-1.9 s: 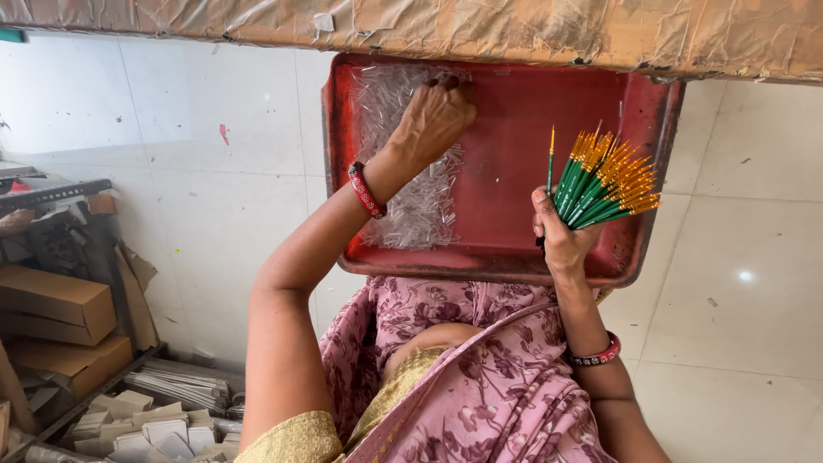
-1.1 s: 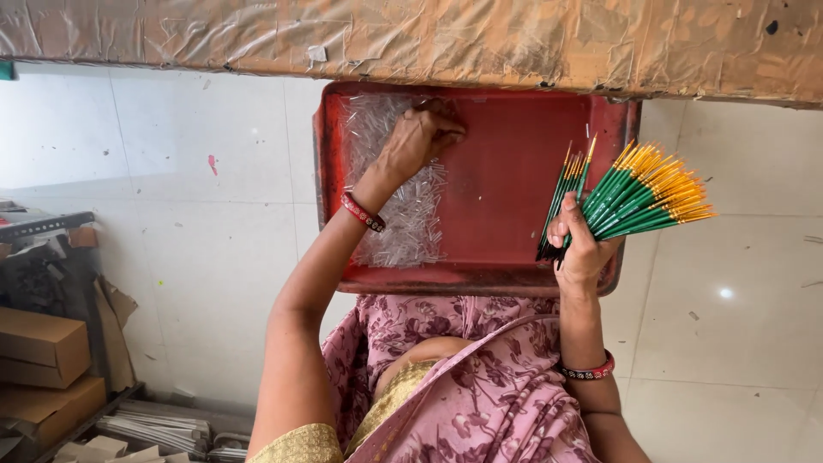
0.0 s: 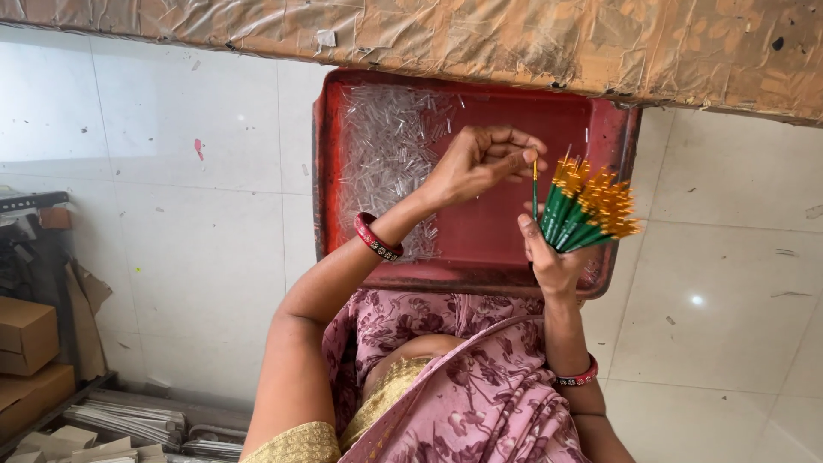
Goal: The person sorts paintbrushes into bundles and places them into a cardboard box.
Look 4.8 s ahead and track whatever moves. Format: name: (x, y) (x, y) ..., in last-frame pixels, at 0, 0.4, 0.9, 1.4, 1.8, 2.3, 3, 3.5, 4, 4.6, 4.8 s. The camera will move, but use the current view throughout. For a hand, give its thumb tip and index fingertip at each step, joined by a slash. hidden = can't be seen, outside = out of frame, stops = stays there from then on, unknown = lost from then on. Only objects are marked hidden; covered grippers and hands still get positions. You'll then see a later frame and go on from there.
bundle of green paintbrushes: (579, 216) (606, 209) (606, 229) (581, 214) (601, 211) (599, 215) (605, 208) (591, 227) (578, 218) (516, 225) (516, 214)
thin green paintbrush: (535, 199) (527, 217) (527, 217) (527, 217) hidden hidden hidden hidden hidden hidden hidden
thin green paintbrush: hidden (566, 186) (549, 205) (514, 202) (535, 218) hidden hidden hidden hidden hidden hidden
thin green paintbrush: hidden hidden hidden hidden (553, 202) (547, 215) (532, 213) hidden hidden hidden hidden
left hand: (528, 156)/(540, 148) (525, 174)/(528, 162) (530, 133)/(553, 131) (519, 154)/(522, 126) (531, 160)/(545, 152) (538, 159)/(550, 156) (528, 166)/(532, 158) (534, 146)/(547, 143) (535, 166)/(537, 161) (492, 156)/(496, 148) (456, 133)/(459, 123)
right hand: (528, 213)/(537, 208) (550, 206)/(560, 208) (540, 227)/(548, 220) (545, 205)/(557, 200) (547, 218)/(558, 207) (536, 223)/(551, 208) (556, 209)/(566, 200) (538, 221)/(552, 208) (535, 213)/(549, 203) (494, 243)/(492, 241) (488, 239)/(487, 240)

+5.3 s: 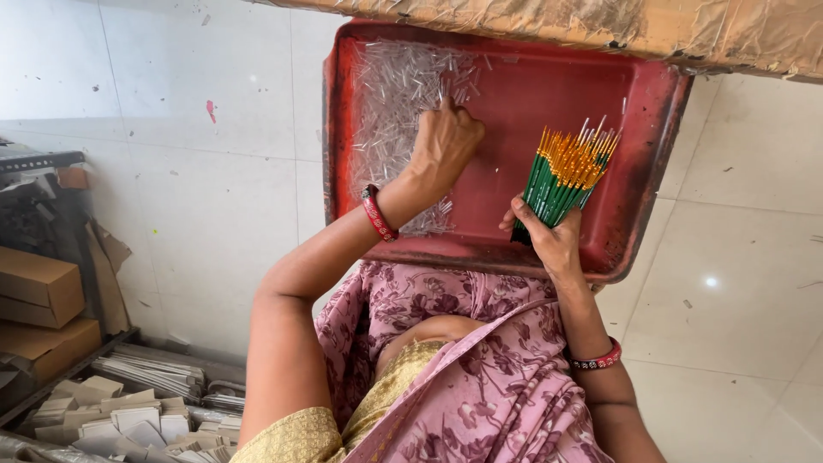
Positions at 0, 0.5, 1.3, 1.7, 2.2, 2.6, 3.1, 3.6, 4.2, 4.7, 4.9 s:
bundle of green paintbrushes: (557, 186) (601, 181) (624, 192) (628, 215) (599, 194) (630, 197) (623, 205) (640, 188) (614, 199) (581, 190) (593, 182)
thin green paintbrush: hidden hidden (566, 162) (562, 180) (531, 176) (546, 195) hidden hidden hidden hidden hidden
thin green paintbrush: hidden hidden hidden hidden hidden (575, 175) (564, 188) (546, 180) (546, 180) hidden hidden
thin green paintbrush: hidden hidden hidden hidden hidden hidden hidden (600, 164) (562, 185) (548, 168) (544, 191)
left hand: (453, 136)/(458, 131) (469, 133)/(474, 128) (535, 128)/(548, 115) (549, 100)/(574, 92) (539, 126)/(542, 101) (554, 128)/(569, 121) (557, 127)/(568, 124) (538, 145)/(533, 127) (553, 122)/(569, 120) (555, 134)/(548, 131) (550, 144)/(553, 133)
right hand: (517, 200)/(514, 202) (549, 189)/(547, 191) (564, 196)/(566, 189) (554, 212)/(570, 202) (564, 188)/(577, 181) (568, 204)/(587, 185) (554, 207)/(571, 188) (584, 185)/(592, 187) (553, 205)/(570, 188) (543, 187)/(552, 185) (547, 188)/(550, 189)

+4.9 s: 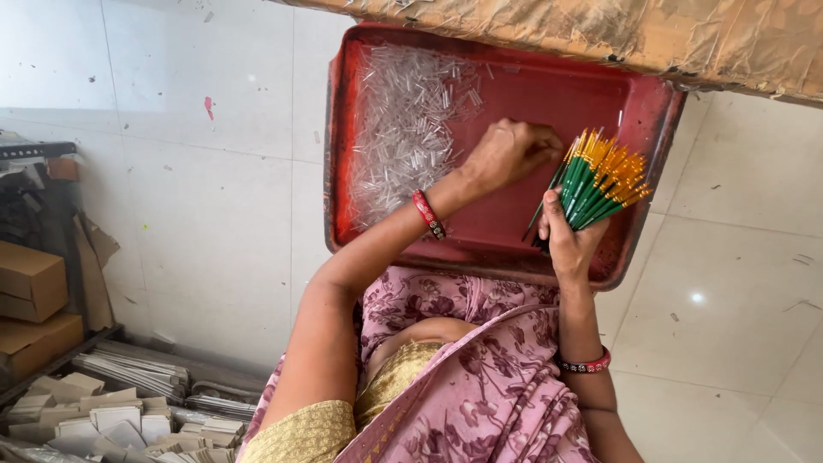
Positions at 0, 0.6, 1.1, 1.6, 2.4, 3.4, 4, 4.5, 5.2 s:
bundle of green paintbrushes: (594, 189) (572, 183) (586, 182) (592, 182) (643, 179) (580, 195) (617, 200) (620, 216) (629, 193)
thin green paintbrush: hidden hidden hidden hidden (598, 159) (548, 173) hidden hidden hidden
thin green paintbrush: hidden hidden hidden hidden hidden hidden (565, 180) (564, 190) (543, 187)
left hand: (552, 150)/(555, 140) (497, 73)/(504, 68) (465, 60)/(464, 56) (467, 86)/(475, 80) (475, 106)/(477, 101) (550, 128)/(554, 121) (553, 131)/(567, 112) (556, 122)/(579, 116) (526, 150)/(523, 127)
right hand: (549, 194)/(552, 195) (531, 200)/(526, 205) (545, 192)/(541, 196) (550, 190)/(544, 194) (588, 181)/(588, 176) (549, 189)/(561, 183) (558, 204)/(574, 192) (556, 210)/(569, 200) (578, 189)/(584, 183)

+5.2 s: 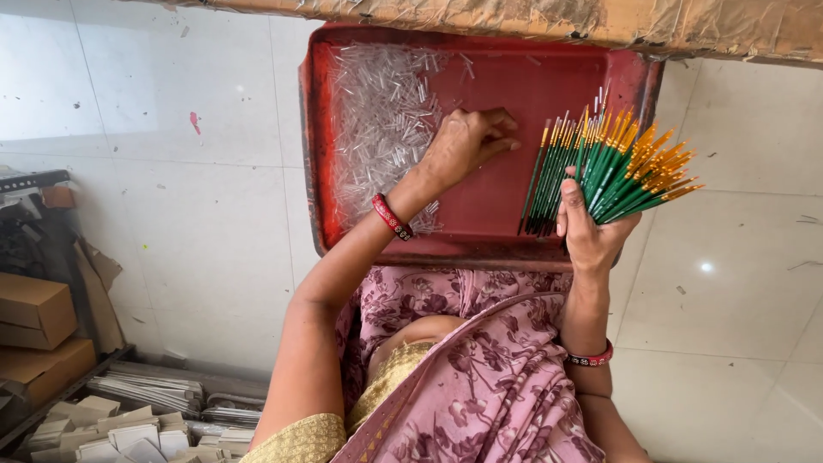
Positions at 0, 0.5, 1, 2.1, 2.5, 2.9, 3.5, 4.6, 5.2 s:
bundle of green paintbrushes: (620, 181) (606, 195) (556, 193) (648, 204) (647, 201) (642, 203) (628, 188) (616, 176) (614, 200)
thin green paintbrush: (580, 161) (553, 184) (531, 179) hidden hidden hidden hidden hidden hidden
thin green paintbrush: hidden hidden hidden (602, 146) (603, 148) (603, 147) (607, 123) stops
thin green paintbrush: hidden hidden hidden hidden hidden hidden hidden (563, 157) (559, 177)
left hand: (514, 142)/(510, 119) (539, 114)/(561, 108) (530, 130)/(524, 132) (555, 74)/(561, 81) (596, 98)/(597, 100) (584, 99)/(579, 102) (455, 65)/(458, 60) (530, 125)/(540, 108) (550, 124)/(565, 116)
right hand: (567, 180)/(574, 174) (545, 202)/(563, 185) (528, 190)/(542, 179) (605, 184)/(596, 193) (600, 186)/(593, 193) (599, 187)/(595, 194) (580, 182)/(580, 188) (560, 180)/(573, 167) (546, 196)/(558, 184)

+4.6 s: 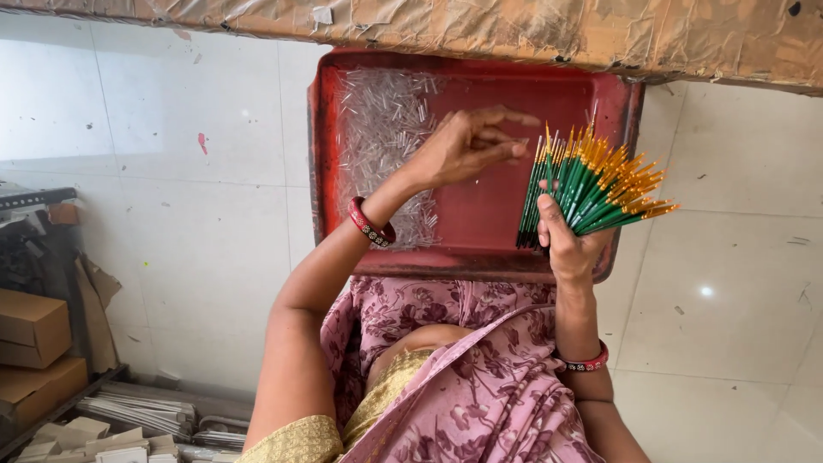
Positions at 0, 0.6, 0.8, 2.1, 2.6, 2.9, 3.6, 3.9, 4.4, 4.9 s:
bundle of green paintbrushes: (599, 193) (598, 215) (559, 201) (586, 202) (596, 205) (596, 210) (601, 196) (596, 205) (565, 214) (570, 209)
thin green paintbrush: (549, 175) (545, 194) (531, 184) hidden hidden hidden hidden hidden hidden hidden
thin green paintbrush: hidden hidden hidden (513, 190) (519, 207) (519, 207) hidden hidden hidden hidden
thin green paintbrush: hidden hidden hidden (564, 190) (548, 196) (546, 198) (520, 190) (519, 202) hidden hidden
thin green paintbrush: hidden hidden hidden hidden hidden hidden (560, 180) (542, 193) (525, 191) (519, 197)
left hand: (517, 146)/(527, 130) (534, 144)/(548, 136) (525, 143)/(531, 134) (511, 149)/(512, 126) (528, 142)/(545, 135) (532, 140)/(550, 135) (522, 159)/(521, 149) (527, 139)/(546, 133) (527, 152)/(523, 155) (528, 150)/(529, 141)
right hand: (547, 196)/(559, 185) (535, 212)/(546, 201) (529, 199)/(543, 189) (542, 193)/(555, 190) (542, 207)/(546, 202) (539, 211)/(550, 201) (552, 195)/(559, 186) (541, 210)/(552, 198) (525, 204)/(534, 197) (526, 200)/(528, 200)

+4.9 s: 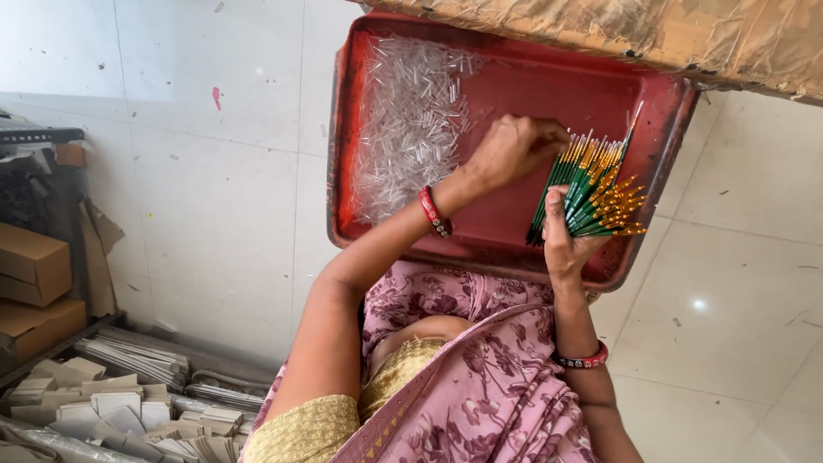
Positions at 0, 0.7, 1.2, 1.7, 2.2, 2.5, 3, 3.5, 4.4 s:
bundle of green paintbrushes: (598, 208) (607, 206) (627, 193) (639, 196) (628, 219) (585, 202) (628, 199) (613, 207) (542, 193)
thin green paintbrush: hidden hidden hidden (622, 175) (599, 195) (586, 176) (541, 199) stops
thin green paintbrush: hidden hidden hidden hidden hidden hidden (576, 177) (562, 194) hidden
left hand: (560, 142)/(562, 132) (487, 82)/(492, 78) (491, 100)/(492, 88) (555, 143)/(566, 123) (580, 134)/(598, 131) (563, 138)/(567, 127) (554, 133)/(576, 118) (567, 145)/(572, 146) (479, 96)/(454, 78)
right hand: (553, 194)/(554, 195) (560, 191)/(565, 192) (579, 187)/(576, 183) (579, 192)/(584, 182) (563, 206)/(570, 200) (561, 190)/(569, 188) (570, 195)/(573, 188) (553, 198)/(561, 189) (507, 210)/(504, 213)

